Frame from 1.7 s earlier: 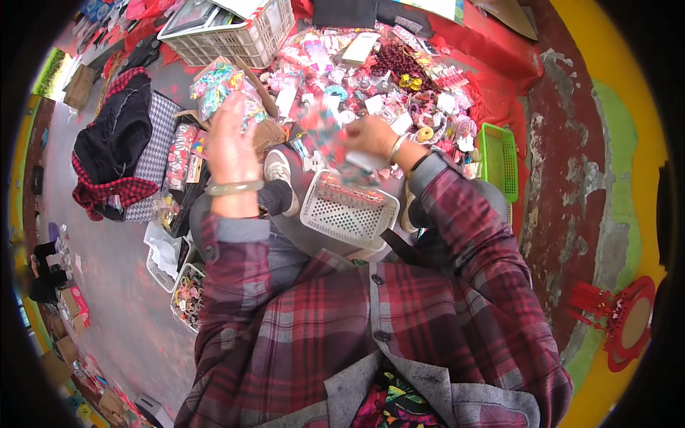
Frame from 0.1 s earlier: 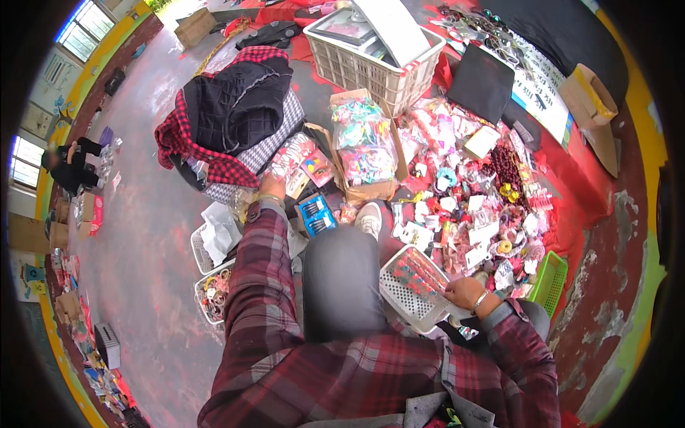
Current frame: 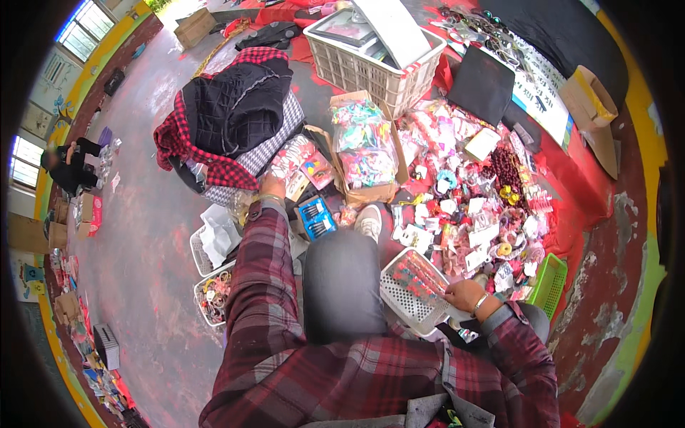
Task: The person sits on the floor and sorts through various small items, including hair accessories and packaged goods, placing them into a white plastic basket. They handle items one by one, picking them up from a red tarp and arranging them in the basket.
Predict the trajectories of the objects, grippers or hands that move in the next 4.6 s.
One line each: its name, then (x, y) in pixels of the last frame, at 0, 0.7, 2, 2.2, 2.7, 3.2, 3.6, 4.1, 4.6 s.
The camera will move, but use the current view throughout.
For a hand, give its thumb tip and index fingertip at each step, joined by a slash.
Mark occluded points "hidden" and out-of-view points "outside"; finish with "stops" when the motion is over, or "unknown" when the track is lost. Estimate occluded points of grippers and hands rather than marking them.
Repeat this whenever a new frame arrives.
clear bag of pink hair clips: (289, 157) (293, 155) (443, 202) (458, 217) (461, 214) (461, 270) (455, 267) (462, 222) (459, 220)
white wiping cloth: (455, 315) (450, 315) (518, 249) (536, 250) (459, 282) (478, 261) (480, 244) (455, 260) (453, 272)
flat packet of red and teal hair clips: (420, 279) (417, 274) (468, 312) (468, 312) hidden hidden hidden hidden hidden
left hand: (283, 178)/(269, 170) (276, 167)/(269, 159) (431, 181)/(438, 168) (456, 212)/(464, 202) (448, 197)/(467, 210) (469, 225)/(484, 230) (461, 229)/(475, 233) (448, 205)/(474, 214) (448, 201)/(471, 207)
right hand: (444, 297)/(448, 296) (438, 300)/(441, 299) (547, 229)/(529, 216) (555, 232)/(535, 215) (445, 277)/(457, 239) (484, 232)/(501, 202) (476, 236)/(496, 203) (434, 284)/(450, 245) (437, 284)/(456, 246)

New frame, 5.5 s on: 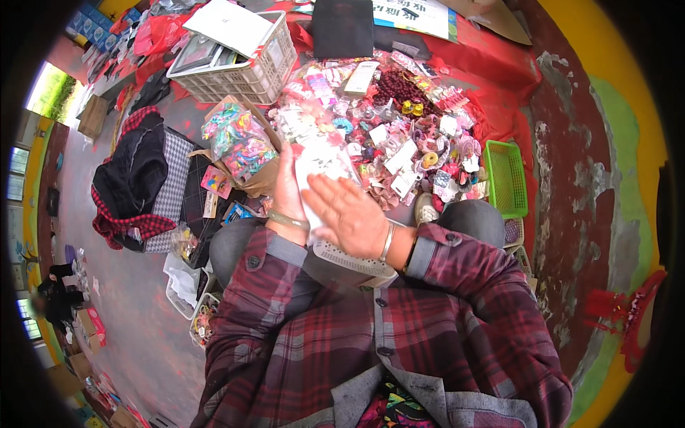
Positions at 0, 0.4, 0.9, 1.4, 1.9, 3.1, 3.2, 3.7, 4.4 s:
clear bag of pink hair clips: (318, 158) (348, 193) (352, 197) (342, 168) (356, 200) (351, 199) (342, 193) (313, 163) (333, 197)
white wiping cloth: (324, 193) (342, 187) (341, 174) (334, 184) (351, 167) (338, 182) (359, 150) (303, 197) (321, 186)
left hand: (285, 142)/(321, 135) (327, 173)/(346, 158) (332, 166)/(351, 157) (330, 167)/(337, 150) (331, 164)/(348, 156) (337, 158)/(359, 157) (314, 156)/(345, 152) (286, 174)/(307, 151) (301, 177)/(319, 152)
right hand: (319, 228)/(310, 187) (330, 186)/(333, 144) (338, 162)/(346, 124) (336, 173)/(339, 136) (351, 143)/(356, 117) (343, 147)/(349, 133) (380, 124)/(365, 124) (317, 215)/(305, 177) (325, 182)/(318, 146)

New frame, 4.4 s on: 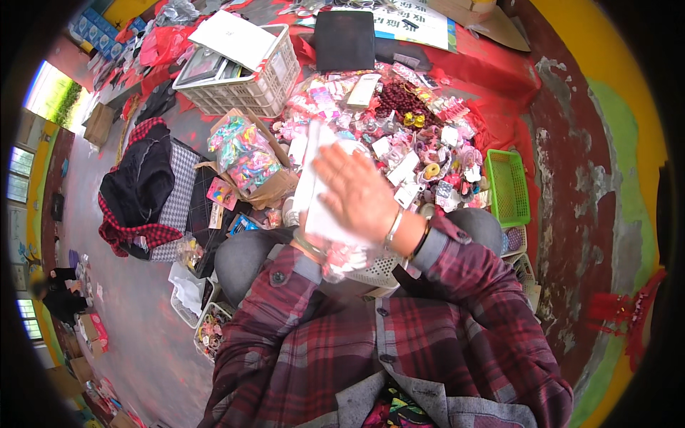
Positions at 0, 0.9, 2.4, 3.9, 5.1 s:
clear bag of pink hair clips: (337, 209) (319, 186) (341, 209) (329, 193) (329, 170)
white wiping cloth: (324, 198) (329, 197) (331, 167) (355, 187) (394, 168)
left hand: (306, 189)/(323, 165) (294, 166)/(323, 153) (306, 172)/(328, 158) (295, 164)/(315, 145) (341, 183)/(341, 165)
right hand: (328, 194)/(322, 160) (341, 198)/(335, 162) (335, 161)/(337, 129) (349, 162)/(335, 165) (400, 142)/(391, 144)

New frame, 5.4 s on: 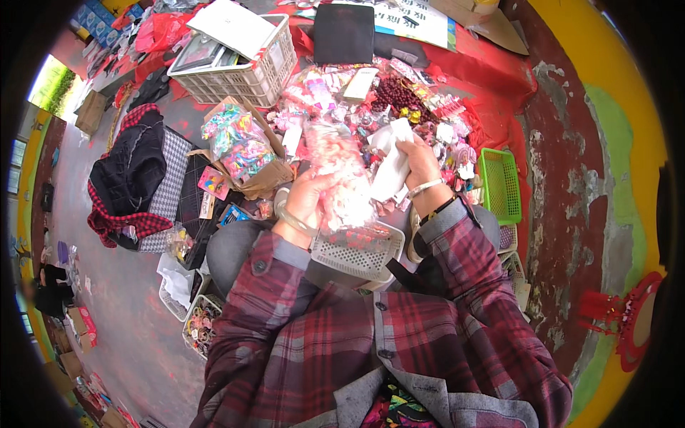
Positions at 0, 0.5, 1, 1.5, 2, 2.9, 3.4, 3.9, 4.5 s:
clear bag of pink hair clips: (337, 173) (341, 161) (350, 163) (351, 157) (340, 164) (338, 164) (339, 161) (339, 166) (357, 197)
white wiping cloth: (392, 160) (387, 192) (389, 194) (384, 193) (389, 201) (390, 200) (388, 199) (394, 171) (362, 138)
left hand: (335, 172)/(339, 158) (338, 173)/(341, 148) (343, 172)/(343, 147) (339, 170)/(339, 150) (320, 157)/(329, 151) (334, 168)/(330, 144) (333, 161)/(331, 143) (336, 167)/(331, 145) (362, 193)/(365, 171)
right hand: (398, 141)/(392, 131) (376, 145)/(366, 142) (370, 151)/(365, 143) (375, 153)/(366, 141) (354, 168)/(350, 156) (367, 149)/(358, 157) (359, 169)/(357, 166) (397, 128)/(387, 128) (369, 151)/(367, 124)

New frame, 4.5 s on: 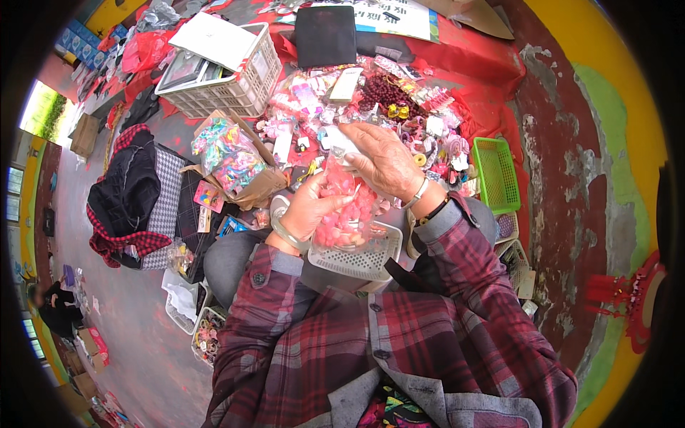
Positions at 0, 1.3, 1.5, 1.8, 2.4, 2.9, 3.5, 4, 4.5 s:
clear bag of pink hair clips: (345, 201) (343, 218) (341, 223) (339, 222) (337, 213) (341, 217) (347, 201) (324, 169) (331, 172)
white wiping cloth: (342, 142) (366, 188) (353, 188) (353, 179) (334, 164) (338, 173) (410, 112) (313, 207) (314, 207)
left hand: (349, 197)/(350, 174) (349, 199)/(353, 174) (349, 198)/(353, 175) (350, 199)/(354, 180) (339, 188)/(338, 160) (351, 207)/(359, 185) (345, 204)/(354, 181) (304, 169)/(328, 159) (306, 176)/(326, 162)
right hand: (350, 155)/(346, 127) (360, 166)/(347, 141) (345, 168)/(352, 155) (356, 141)/(368, 156) (343, 170)/(339, 148) (335, 174)/(362, 168) (418, 106)/(401, 112) (316, 209)/(310, 165) (316, 202)/(311, 163)

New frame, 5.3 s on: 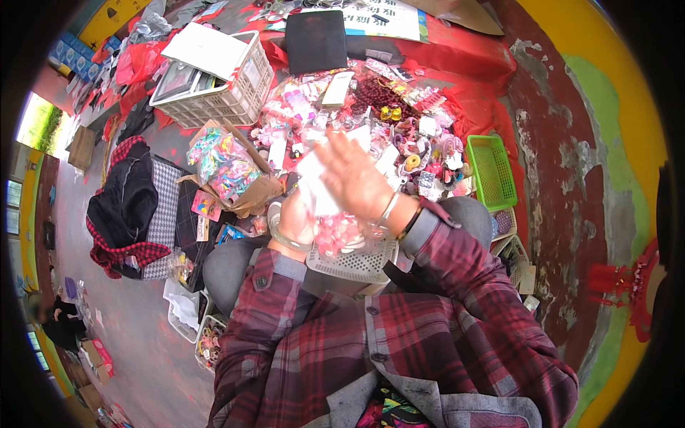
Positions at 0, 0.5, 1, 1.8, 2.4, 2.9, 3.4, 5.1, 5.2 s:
clear bag of pink hair clips: (337, 209) (342, 211) (285, 158) (278, 168) (293, 142) (289, 179) (312, 188) (284, 164) (284, 164)
white wiping cloth: (323, 177) (322, 174) (310, 181) (357, 151) (334, 163) (350, 153) (291, 180) (281, 216) (279, 209)
left hand: (306, 176)/(328, 168) (312, 177)/(330, 166) (259, 169)/(286, 150) (239, 168)/(257, 149) (263, 165)/(290, 151) (254, 165)/(281, 144) (279, 176)/(302, 159) (256, 182)/(275, 156) (259, 189)/(270, 158)
right hand: (327, 176)/(323, 143) (328, 166)/(328, 132) (316, 181)/(321, 146) (358, 139)/(340, 140) (326, 179)/(323, 157) (346, 177)/(339, 141) (303, 197)/(293, 156) (293, 236)/(270, 202) (288, 232)/(264, 196)

